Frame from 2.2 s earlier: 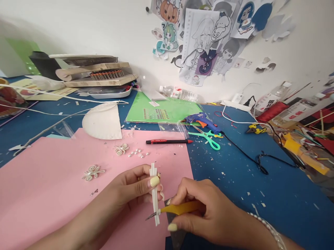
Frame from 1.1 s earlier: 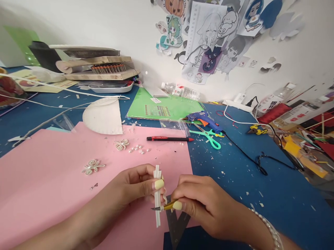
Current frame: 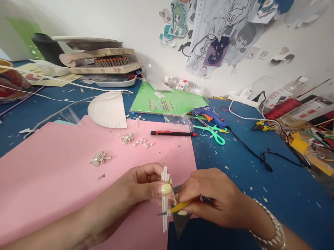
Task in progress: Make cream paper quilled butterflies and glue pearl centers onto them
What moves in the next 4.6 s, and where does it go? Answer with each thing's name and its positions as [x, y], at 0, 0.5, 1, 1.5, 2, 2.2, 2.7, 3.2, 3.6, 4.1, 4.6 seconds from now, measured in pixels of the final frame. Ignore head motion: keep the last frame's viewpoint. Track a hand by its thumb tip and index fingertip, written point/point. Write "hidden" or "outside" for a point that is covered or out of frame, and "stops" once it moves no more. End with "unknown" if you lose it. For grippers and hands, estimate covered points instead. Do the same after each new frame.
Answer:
folded cream paper quilling strip: [165, 199] [166, 209] [166, 204] [166, 202] [167, 203] [167, 205] [164, 211] [167, 215] [166, 215] [164, 229] [165, 229]
yellow tweezers: [180, 206] [180, 214] [179, 207] [183, 204] [180, 198] [180, 200] [181, 203] [183, 203] [186, 200] [182, 213] [183, 212]
left hand: [177, 186]/[169, 191] [177, 198]/[174, 206] [173, 195]/[168, 206] [175, 191]/[170, 200] [176, 195]/[174, 201] [178, 198]/[173, 207] [177, 199]/[173, 210] [178, 204]/[170, 209] [179, 197]/[172, 207] [176, 217]/[174, 225] [175, 220]/[176, 223]
right hand: [183, 214]/[180, 212] [185, 216]/[177, 215] [186, 203]/[176, 215] [181, 220]/[187, 206] [183, 206]/[179, 203] [186, 203]/[178, 203] [182, 208]/[176, 208] [185, 213]/[180, 203] [186, 211]/[194, 201] [185, 225]/[184, 216] [182, 225]/[184, 221]

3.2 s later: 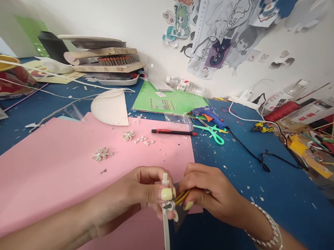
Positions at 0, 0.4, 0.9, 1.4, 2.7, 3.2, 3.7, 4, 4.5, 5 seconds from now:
folded cream paper quilling strip: [166, 206] [165, 206] [164, 218] [164, 218] [167, 218] [167, 221] [168, 221] [169, 222] [164, 203] [160, 188]
yellow tweezers: [182, 197] [185, 195] [181, 206] [181, 206] [184, 197] [185, 199] [187, 208] [188, 210] [198, 195] [193, 150]
left hand: [177, 196]/[169, 201] [178, 190]/[171, 199] [175, 207]/[173, 215] [174, 210]/[174, 213] [179, 211]/[177, 216] [179, 216]/[182, 223] [179, 245]/[181, 237] [179, 245]/[180, 236] unknown
right hand: [183, 206]/[178, 197] [184, 205]/[192, 196] [183, 217]/[183, 209] [180, 217]/[182, 215] [183, 206]/[180, 202] [183, 211]/[181, 204] [186, 222]/[184, 213] [187, 226]/[186, 214] [201, 208]/[198, 194] [190, 156]/[190, 150]

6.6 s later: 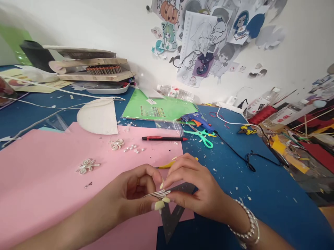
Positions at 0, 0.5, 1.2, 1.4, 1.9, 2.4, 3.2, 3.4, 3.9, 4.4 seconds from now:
folded cream paper quilling strip: [158, 194] [162, 193] [164, 182] [166, 182] [155, 177] [159, 182] [156, 183] [157, 188] [156, 190] [160, 183]
left hand: [166, 200]/[160, 193] [167, 209]/[165, 187] [165, 193]/[165, 182] [163, 189]/[167, 187] [161, 176]/[161, 185] [164, 179]/[158, 191] [161, 190]/[164, 181] [162, 194]/[165, 182] [160, 195]/[164, 183] [159, 189]/[163, 190]
right hand: [166, 196]/[164, 193] [172, 192]/[169, 189] [178, 183]/[172, 184] [178, 183]/[174, 186] [165, 195]/[167, 176] [164, 198]/[167, 194] [172, 184]/[172, 188] [170, 185]/[172, 187] [168, 193]/[172, 196] [167, 194]/[173, 197]

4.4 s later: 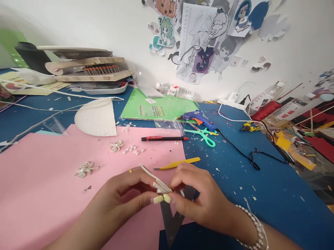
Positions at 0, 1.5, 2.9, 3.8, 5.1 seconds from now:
folded cream paper quilling strip: [161, 185] [163, 191] [155, 189] [154, 200] [163, 213]
yellow tweezers: [178, 163] [178, 163] [178, 164] [181, 157] [186, 182]
left hand: [160, 192]/[164, 194] [164, 203]/[160, 206] [164, 182]/[158, 193] [162, 203]/[159, 210] [171, 227]/[166, 238]
right hand: [168, 198]/[174, 201] [165, 199]/[170, 207] [182, 164]/[182, 158] [185, 160]/[178, 159] [190, 180]/[186, 190]

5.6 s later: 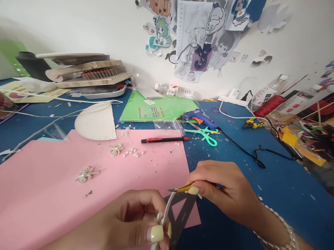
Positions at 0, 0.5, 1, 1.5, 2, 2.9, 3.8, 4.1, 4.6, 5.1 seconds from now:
folded cream paper quilling strip: [162, 220] [164, 218] [154, 218] [150, 227] [151, 214] [148, 218] [149, 219] [147, 220] [149, 210] [149, 209]
yellow tweezers: [186, 187] [181, 183] [172, 189] [169, 192] [170, 193] [171, 193] [181, 210] [180, 206] [178, 192] [176, 186]
left hand: [169, 233]/[165, 237] [175, 226]/[173, 239] [159, 202]/[165, 201] [160, 189]/[154, 211] [156, 193]/[156, 209] [157, 202]/[153, 215] [153, 220]/[157, 219] [143, 225]/[152, 225] [144, 214]/[149, 218] [152, 215]/[151, 214]
right hand: [189, 183]/[186, 194] [186, 186]/[184, 189] [178, 195]/[177, 194] [171, 195]/[171, 188] [168, 196]/[170, 204] [170, 201]/[165, 192] [178, 206]/[179, 212] [179, 204]/[174, 211] [177, 192]/[168, 194] [177, 191]/[165, 192]

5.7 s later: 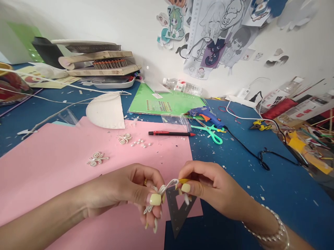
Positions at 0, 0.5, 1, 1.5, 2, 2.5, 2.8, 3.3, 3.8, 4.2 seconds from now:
folded cream paper quilling strip: [159, 193] [159, 198] [159, 198] [160, 199] [161, 200] [162, 208] [163, 207] [163, 213] [164, 215] [164, 222]
yellow tweezers: [185, 181] [182, 189] [184, 190] [180, 196] [181, 195] [178, 203] [179, 201] [180, 209] stops
left hand: [162, 202]/[160, 199] [162, 203]/[161, 203] [163, 203]/[161, 203] [164, 207]/[163, 203] [166, 203]/[165, 204] [165, 225]/[165, 214] [169, 218]/[167, 213] [169, 236]/[169, 219] [165, 235]/[166, 225] [167, 242]/[170, 239]
right hand: [180, 189]/[178, 190] [182, 188]/[176, 201] [177, 199]/[174, 200] [179, 195]/[175, 214] [174, 208]/[174, 208] [176, 210]/[168, 216] [176, 207]/[172, 214] [176, 215]/[178, 216] [177, 209]/[177, 210] [176, 204]/[178, 208]

